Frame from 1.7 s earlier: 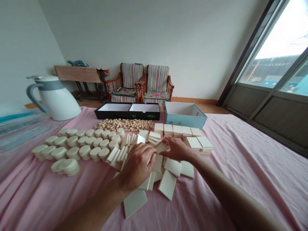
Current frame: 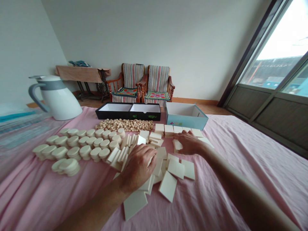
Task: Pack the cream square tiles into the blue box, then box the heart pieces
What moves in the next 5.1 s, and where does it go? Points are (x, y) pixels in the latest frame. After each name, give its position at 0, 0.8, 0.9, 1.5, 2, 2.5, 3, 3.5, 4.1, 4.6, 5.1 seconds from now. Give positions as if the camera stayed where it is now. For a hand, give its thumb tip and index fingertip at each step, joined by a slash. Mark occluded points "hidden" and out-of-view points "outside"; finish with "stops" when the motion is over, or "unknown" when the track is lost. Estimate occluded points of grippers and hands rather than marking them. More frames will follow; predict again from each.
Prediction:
cream square tile: (176, 169) (176, 169) (176, 169) (176, 169) (180, 142) (180, 142) hidden hidden hidden hidden hidden
cream square tile: (173, 158) (173, 158) (173, 158) (173, 158) (173, 158) (173, 162) (180, 140) (180, 142) hidden hidden hidden
cream square tile: (188, 169) (188, 169) (188, 169) (188, 169) (188, 169) (188, 169) (188, 169) (187, 167) (184, 139) stops
left hand: (155, 156)/(158, 156) (154, 156)/(158, 156) (155, 156)/(158, 157) (154, 156)/(158, 156) (155, 156)/(157, 157) (155, 156)/(158, 157) (154, 156)/(158, 157) (155, 157)/(158, 157) (155, 156)/(158, 158) (154, 156)/(158, 157) (156, 154)/(161, 150)
right hand: (179, 152)/(175, 142) (180, 152)/(177, 142) (182, 156)/(175, 147) (181, 177)/(169, 162) (178, 146)/(179, 140) (173, 170)/(172, 161) (183, 146)/(177, 135) (188, 171)/(184, 159) (185, 146)/(179, 135) (182, 142)/(178, 138) (169, 158)/(163, 157)

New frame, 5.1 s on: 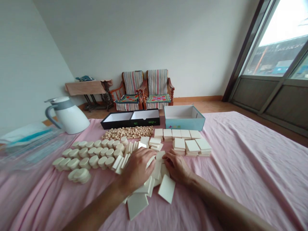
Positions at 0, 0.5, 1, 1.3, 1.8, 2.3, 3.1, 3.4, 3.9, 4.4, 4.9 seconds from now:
cream square tile: (155, 141) (158, 141) (158, 141) (158, 143) (161, 161) (161, 161) (161, 161) hidden hidden hidden hidden
cream square tile: hidden hidden hidden hidden (146, 140) (148, 145) (150, 148) (152, 149) (156, 149) (159, 156) hidden
left hand: (154, 159)/(159, 155) (161, 152)/(158, 142) (155, 147)/(158, 144) (152, 147)/(157, 145) (153, 172)/(162, 159) (151, 140)/(154, 138) (155, 145)/(154, 141) (156, 144)/(155, 142) (156, 151)/(159, 148) (156, 163)/(159, 164) (155, 164)/(159, 166)
right hand: (168, 161)/(163, 161) (168, 160)/(163, 162) (169, 162)/(164, 162) (169, 162)/(164, 163) (174, 164)/(168, 161) (173, 165)/(159, 160) (173, 165)/(161, 161) (174, 162)/(164, 163) (173, 163)/(165, 163) (174, 158)/(166, 158) (151, 141)/(144, 144)

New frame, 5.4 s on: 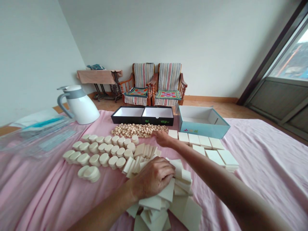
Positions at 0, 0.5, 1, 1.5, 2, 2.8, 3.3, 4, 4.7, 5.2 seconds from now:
cream square tile: (176, 164) (183, 161) (180, 158) (162, 141) (161, 137) (164, 138) (164, 138) hidden hidden hidden
cream square tile: hidden hidden hidden hidden hidden (157, 152) (157, 151) hidden hidden (165, 137)
left hand: (173, 175)/(177, 178) (159, 156)/(164, 156) (153, 154)/(157, 154) (153, 155)/(157, 156) (152, 156)/(156, 156) (149, 152)/(153, 152) (150, 154)/(154, 154) stops
right hand: (159, 138)/(152, 139) (180, 166)/(177, 158) (180, 163)/(180, 156) (164, 148)/(160, 140) (164, 142)/(162, 138) (161, 161)/(158, 151) (161, 157)/(159, 153) unknown

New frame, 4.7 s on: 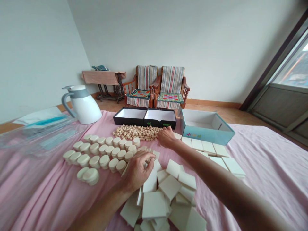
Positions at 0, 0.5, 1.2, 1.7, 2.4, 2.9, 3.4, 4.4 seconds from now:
cream square tile: hidden hidden (149, 154) (151, 151) (166, 139) (165, 140) hidden hidden
cream square tile: hidden hidden hidden hidden hidden (146, 152) (160, 137) (165, 140)
left hand: (152, 159)/(156, 160) (153, 159)/(156, 161) (143, 151)/(147, 149) (145, 152)/(149, 151) (145, 152)/(148, 151) (141, 149)/(145, 148) stops
right hand: (162, 140)/(160, 140) (173, 146)/(171, 133) (159, 151)/(155, 146) (156, 148)/(154, 146) (165, 133)/(166, 131) (143, 160)/(141, 149) (160, 142)/(162, 133) (148, 160)/(146, 151)

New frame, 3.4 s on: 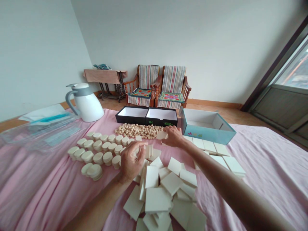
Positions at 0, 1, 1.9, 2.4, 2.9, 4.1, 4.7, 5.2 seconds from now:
cream square tile: hidden (149, 152) (168, 136) hidden hidden hidden hidden hidden
cream square tile: hidden hidden (149, 151) (164, 134) (164, 138) (170, 137) stops
cream square tile: hidden hidden hidden (175, 165) (175, 165) (177, 165) (183, 152) (188, 158)
left hand: (144, 147)/(148, 146) (144, 147)/(148, 145) (145, 147)/(148, 146) (145, 147)/(148, 147) (144, 147)/(148, 146) (168, 159)/(170, 156) (179, 149)/(178, 151) (179, 162)/(183, 165)
right hand: (162, 140)/(163, 132) (149, 157)/(148, 149) (146, 159)/(146, 148) (164, 139)/(163, 129) (162, 144)/(163, 132) (179, 160)/(172, 151) (201, 154)/(197, 149) (200, 175)/(192, 172)

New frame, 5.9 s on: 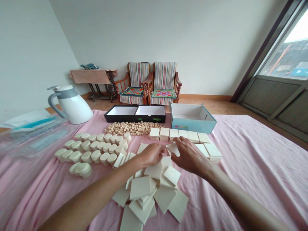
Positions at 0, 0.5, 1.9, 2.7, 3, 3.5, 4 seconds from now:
cream square tile: (173, 149) (185, 143) (187, 146) stops
cream square tile: (142, 148) (142, 148) hidden (148, 145) (165, 145) (173, 148) (173, 148)
left hand: (159, 155)/(166, 157) (163, 154)/(165, 155) (148, 153)/(155, 149) (148, 141)/(151, 139) (162, 141)/(163, 139) (159, 146)/(163, 144) (144, 157)/(149, 146)
right hand: (173, 153)/(172, 146) (181, 152)/(179, 154) (181, 167)/(176, 169) (177, 165)/(175, 169) (177, 164)/(175, 169) stops

